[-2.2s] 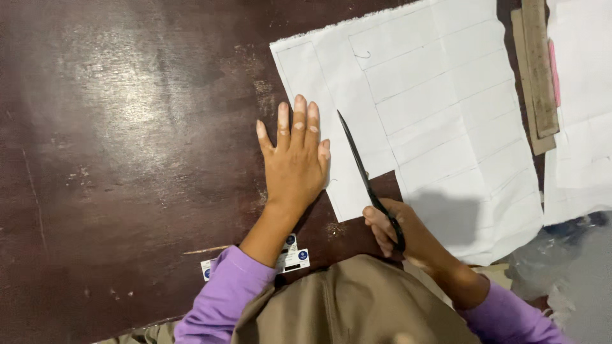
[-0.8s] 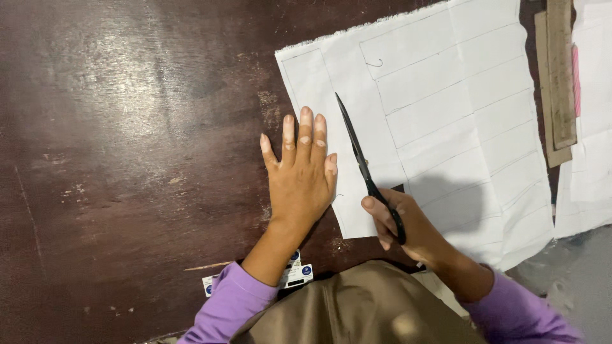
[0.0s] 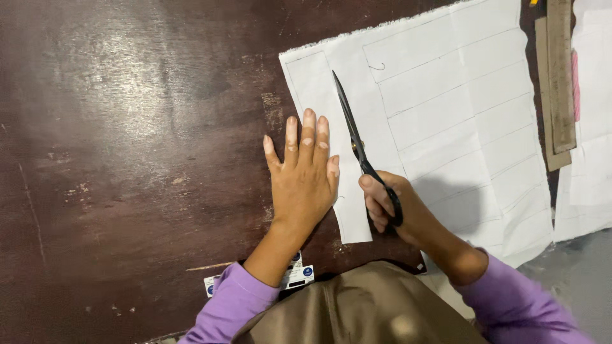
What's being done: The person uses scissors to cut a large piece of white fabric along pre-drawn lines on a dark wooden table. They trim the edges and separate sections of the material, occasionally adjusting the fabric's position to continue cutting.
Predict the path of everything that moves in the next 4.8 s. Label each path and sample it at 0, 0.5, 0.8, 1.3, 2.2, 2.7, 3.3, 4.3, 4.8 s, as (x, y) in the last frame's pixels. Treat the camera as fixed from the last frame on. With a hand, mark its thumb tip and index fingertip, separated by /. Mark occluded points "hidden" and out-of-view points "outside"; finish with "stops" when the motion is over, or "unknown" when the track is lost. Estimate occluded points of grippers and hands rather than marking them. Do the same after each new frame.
black scissors: (360, 151) (357, 142) (355, 138) (350, 123) (437, 150) (447, 136) (393, 276) (397, 314) (397, 312)
long white fabric strip: (335, 145) (335, 145) (335, 145) (335, 145) (300, 151) (275, 178) (282, 240) (326, 264) (321, 265)
left hand: (335, 156)/(324, 119) (335, 156)/(323, 119) (335, 157)/(323, 119) (335, 154)/(324, 117) (339, 184)/(337, 150) (270, 195)/(291, 179) (342, 253)/(352, 219) (374, 282)/(390, 257) (368, 287)/(386, 268)
right hand: (361, 177)/(375, 201) (358, 170)/(366, 195) (356, 165)/(360, 186) (351, 148)/(352, 171) (417, 184)/(438, 193) (428, 169)/(439, 177) (401, 311)/(398, 308) outside outside

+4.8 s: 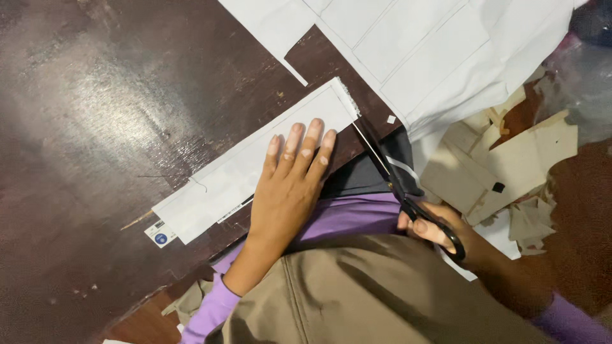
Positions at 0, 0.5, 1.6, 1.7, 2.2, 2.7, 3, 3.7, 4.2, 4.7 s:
black scissors: (397, 188) (390, 184) (388, 179) (390, 173) (392, 172) (393, 170) (393, 171) (394, 167) (385, 161) (385, 156)
left hand: (328, 167)/(332, 133) (321, 165)/(334, 134) (325, 160)/(340, 134) (324, 160)/(339, 134) (325, 161)/(344, 132) stops
right hand: (414, 225)/(402, 228) (403, 216)/(394, 224) (400, 215)/(395, 217) (404, 212)/(399, 215) (407, 209)/(400, 209) (409, 210)/(405, 208) (408, 212)/(409, 214) (405, 208)/(402, 210) (395, 201)/(386, 206) (390, 195)/(378, 198)

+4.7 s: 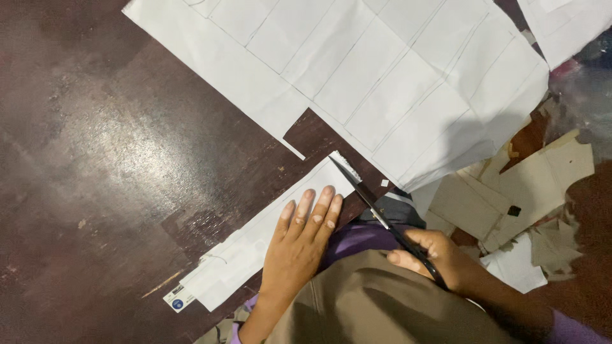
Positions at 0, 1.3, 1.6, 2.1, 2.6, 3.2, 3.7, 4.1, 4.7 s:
black scissors: (382, 216) (444, 170) (446, 165) (438, 149) (368, 136) (348, 158) (346, 186) (333, 187) (330, 178)
long white fabric strip: (260, 236) (192, 52) (176, 70) (194, 67) (136, 90) (201, 111) (154, 83) (155, 86) (162, 90)
large lined white fabric sheet: (368, 62) (368, 62) (375, 21) (390, 36) stops
left hand: (327, 228)/(340, 198) (239, 103)/(223, 125) (333, 67)/(308, 17) (200, 64)/(181, 25) (212, 146)/(186, 124) (188, 86)/(155, 42) (214, 85)/(169, 46) (230, 140)/(195, 107) (231, 141)/(196, 107)
right hand: (388, 256)/(378, 256) (446, 217)/(447, 232) (448, 207)/(443, 225) (433, 190)/(433, 204) (372, 179)/(382, 186) (359, 203)/(368, 205) (370, 219)/(378, 231) (356, 214)/(361, 228) (343, 208)/(357, 219)

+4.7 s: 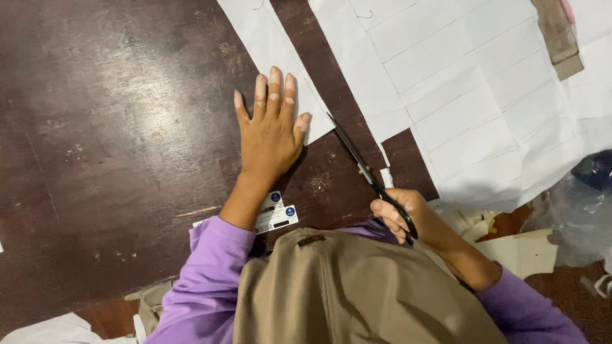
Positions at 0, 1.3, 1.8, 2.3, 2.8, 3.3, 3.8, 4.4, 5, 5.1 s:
long white fabric strip: (273, 53) (285, 42) (311, 32) (321, 81) (331, 95) (329, 97) (327, 97) (314, 78) stops
left hand: (308, 115)/(291, 77) (314, 131)/(280, 101) (311, 104)/(312, 71) (337, 127)/(308, 76) (345, 139)/(328, 86) (344, 140)/(324, 88) (344, 142)/(318, 84) (338, 141)/(301, 74) (338, 139)/(301, 76) (344, 145)/(305, 79)
right hand: (372, 204)/(378, 218) (384, 216)/(388, 230) (383, 216)/(384, 221) (385, 234)/(364, 220) (386, 228)/(368, 218) (384, 229)/(366, 219) (383, 230)/(367, 223) (373, 228)/(371, 229) (378, 230)/(368, 225) (379, 231)/(369, 224)

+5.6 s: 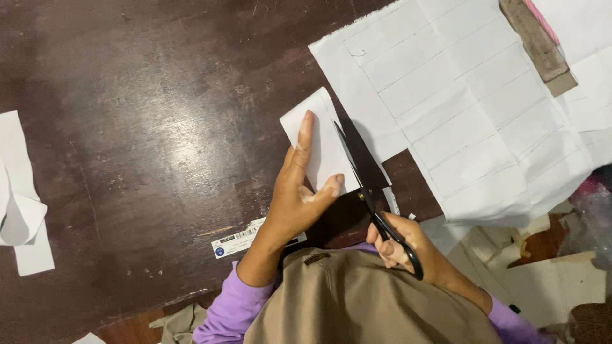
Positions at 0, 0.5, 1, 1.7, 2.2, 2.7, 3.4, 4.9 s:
long white fabric strip: (318, 119) (319, 119) (328, 131) (326, 132) (326, 134) (324, 136) (326, 139) (329, 155)
left hand: (339, 178)/(308, 116) (339, 177)/(308, 117) (343, 179)/(315, 121) (346, 181)/(308, 123) (345, 179)/(308, 123) (331, 166)/(309, 126) (344, 194)/(310, 124) (341, 193)/(310, 127)

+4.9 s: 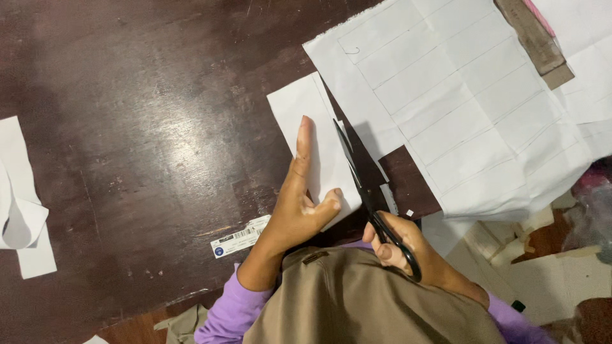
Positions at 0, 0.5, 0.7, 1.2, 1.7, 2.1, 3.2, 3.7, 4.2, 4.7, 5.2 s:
black scissors: (366, 199) (366, 198) (365, 196) (365, 196) (366, 194) (366, 194) (371, 190) (369, 190) (387, 178) (429, 171) (472, 177)
long white fabric strip: (323, 153) (326, 153) (325, 154) (323, 152) (326, 160) (327, 159) (337, 162) (336, 165) (164, 237) (68, 153) (100, 145)
small frayed white fabric scrap: (389, 198) (389, 198) (389, 198) (389, 198) (389, 198) (389, 198) (389, 198) (389, 198) (389, 198) (389, 198) (403, 202)
thin white fabric sliver: hidden hidden hidden hidden hidden hidden hidden hidden (355, 183) (355, 183) (383, 170)
left hand: (336, 190)/(304, 126) (337, 192)/(307, 127) (337, 190)/(306, 126) (336, 177)/(305, 124) (340, 182)/(298, 124) (341, 180)/(300, 128) (349, 186)/(312, 134) (346, 190)/(310, 134) (138, 210)/(108, 150) (54, 114)/(58, 131) (372, 221)/(377, 206)
right hand: (373, 248)/(368, 243) (372, 245)/(370, 244) (370, 242)/(371, 245) (367, 238)/(374, 248) (372, 247)/(362, 239) (371, 243)/(367, 242) (368, 235)/(370, 243) (367, 236)/(369, 238) (383, 219)/(383, 227) (417, 209)/(410, 217) (456, 210)/(445, 216)

